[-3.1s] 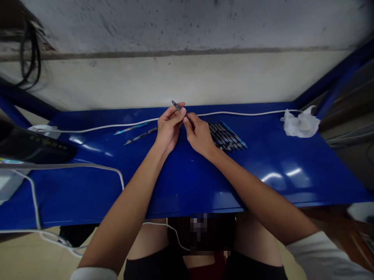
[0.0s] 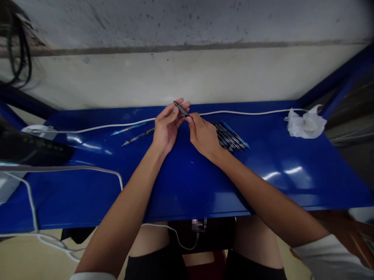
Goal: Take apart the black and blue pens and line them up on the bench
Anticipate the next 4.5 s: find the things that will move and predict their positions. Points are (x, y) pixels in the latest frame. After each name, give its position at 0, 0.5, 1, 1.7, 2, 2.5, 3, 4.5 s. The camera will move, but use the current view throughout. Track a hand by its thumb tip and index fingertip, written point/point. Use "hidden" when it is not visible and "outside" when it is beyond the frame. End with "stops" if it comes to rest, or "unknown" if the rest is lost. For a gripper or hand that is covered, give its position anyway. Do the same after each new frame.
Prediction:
black pen with grey grip: (185, 112) (184, 113) (172, 112) (166, 109) (168, 111) (181, 114) (176, 113) (181, 113)
left hand: (179, 106)/(182, 102) (181, 106)/(182, 103) (160, 100)/(162, 105) (152, 98)/(155, 97) (153, 97)/(157, 96) (180, 107)/(177, 101) (177, 109)/(171, 100) (188, 114)/(183, 105)

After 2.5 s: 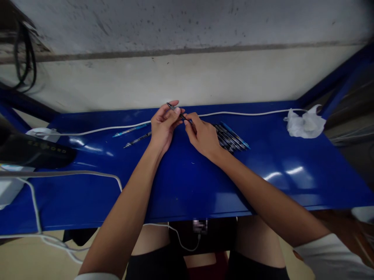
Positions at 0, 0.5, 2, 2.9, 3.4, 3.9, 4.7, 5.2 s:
left hand: (180, 108)/(177, 102) (177, 110)/(171, 102) (188, 115)/(183, 106) (190, 117)/(186, 110) (189, 116)/(185, 109) (189, 113)/(186, 113) stops

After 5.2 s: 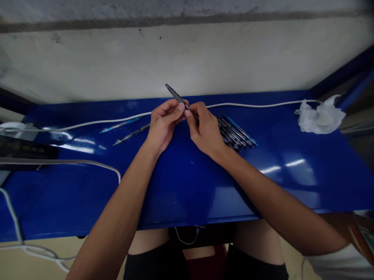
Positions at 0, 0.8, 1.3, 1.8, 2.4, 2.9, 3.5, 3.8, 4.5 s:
black pen with grey grip: (181, 100) (181, 102) (178, 101) (176, 99) (178, 101) (177, 100) (176, 99) (179, 101) (203, 126)
white charging cable: (114, 169) (114, 169) (114, 169) (114, 169) (114, 169) (114, 169) (114, 169) (114, 169) outside
left hand: (185, 105)/(185, 105) (184, 104)/(185, 104) (181, 102)/(181, 102) (180, 101)/(180, 103) (179, 101)/(179, 104) (180, 101)/(182, 102) (178, 99)/(185, 101) (171, 99)/(177, 102) outside
right hand: (186, 113)/(187, 114) (184, 114)/(186, 113) (184, 114)/(187, 115) (185, 113)/(186, 119) (182, 114)/(186, 115) (184, 113)/(185, 118) (183, 105)/(186, 121) (185, 104)/(193, 114) (211, 87)/(211, 110)

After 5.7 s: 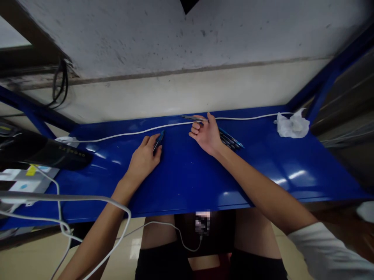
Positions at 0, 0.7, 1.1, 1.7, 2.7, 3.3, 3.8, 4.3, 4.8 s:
black pen with grey grip: (196, 119) (182, 135) (179, 136) (172, 140) (173, 141) hidden hidden hidden hidden
blue pen: (160, 138) (164, 141) (163, 144) (165, 149) (161, 148) hidden hidden hidden hidden
black pen with grey grip: (157, 146) (168, 144) (168, 144) (168, 147) (169, 146) hidden hidden hidden hidden
black pen with grey grip: hidden hidden hidden hidden (204, 135) (189, 128) (172, 134) (170, 131) (181, 121)
left hand: (161, 146)/(160, 135) (171, 139)/(168, 131) (169, 138)/(166, 129) (173, 141)/(177, 138) (161, 132)/(165, 130) (180, 146)/(182, 145) (170, 143)/(178, 138) (168, 147)/(176, 135) (178, 120)/(182, 115)
right hand: (205, 109)/(196, 119) (173, 150)/(178, 137) (172, 153)/(175, 139) (176, 147)/(175, 144) (204, 138)/(209, 139) (191, 131)/(194, 131) (173, 137)/(175, 137) (173, 135)/(175, 136) (182, 120)/(183, 133)

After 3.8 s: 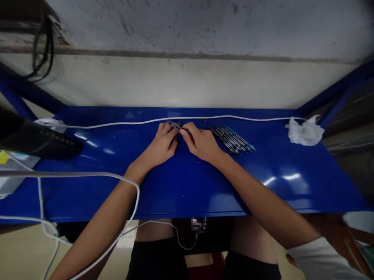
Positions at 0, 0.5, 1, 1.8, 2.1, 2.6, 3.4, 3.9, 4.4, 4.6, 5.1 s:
black pen with grey grip: (180, 128) (178, 125) (193, 114) (195, 115) (194, 118) (198, 119) (200, 120) (199, 119) (187, 115) (176, 111) (189, 114)
left hand: (176, 139)/(184, 134) (172, 142)/(182, 130) (192, 113)/(195, 108) (192, 109)/(195, 108) (192, 109)/(192, 111) (201, 115)/(198, 115) (205, 116)/(198, 123) (202, 113)/(195, 122) (173, 103)/(181, 109) (160, 100)/(171, 106) (174, 101)/(183, 108)
right hand: (181, 132)/(182, 132) (182, 130)/(182, 131) (195, 114)/(193, 129) (199, 117)/(198, 131) (199, 119)/(197, 129) (200, 125)/(196, 125) (200, 125)/(200, 123) stops

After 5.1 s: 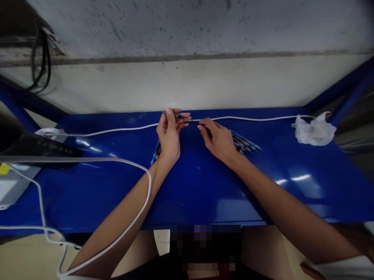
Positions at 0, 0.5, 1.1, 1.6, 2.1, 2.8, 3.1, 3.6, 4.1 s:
black pen with grey grip: (186, 118) (189, 119) (183, 116) (177, 113) (179, 114) (195, 124) stops
left hand: (169, 106)/(179, 111) (199, 120)/(192, 115) (191, 115)/(186, 114) (186, 111)/(182, 112) (191, 113)/(187, 114) (208, 129)/(203, 125) (209, 130)/(205, 125) (207, 127)/(205, 120) (207, 127)/(207, 122)

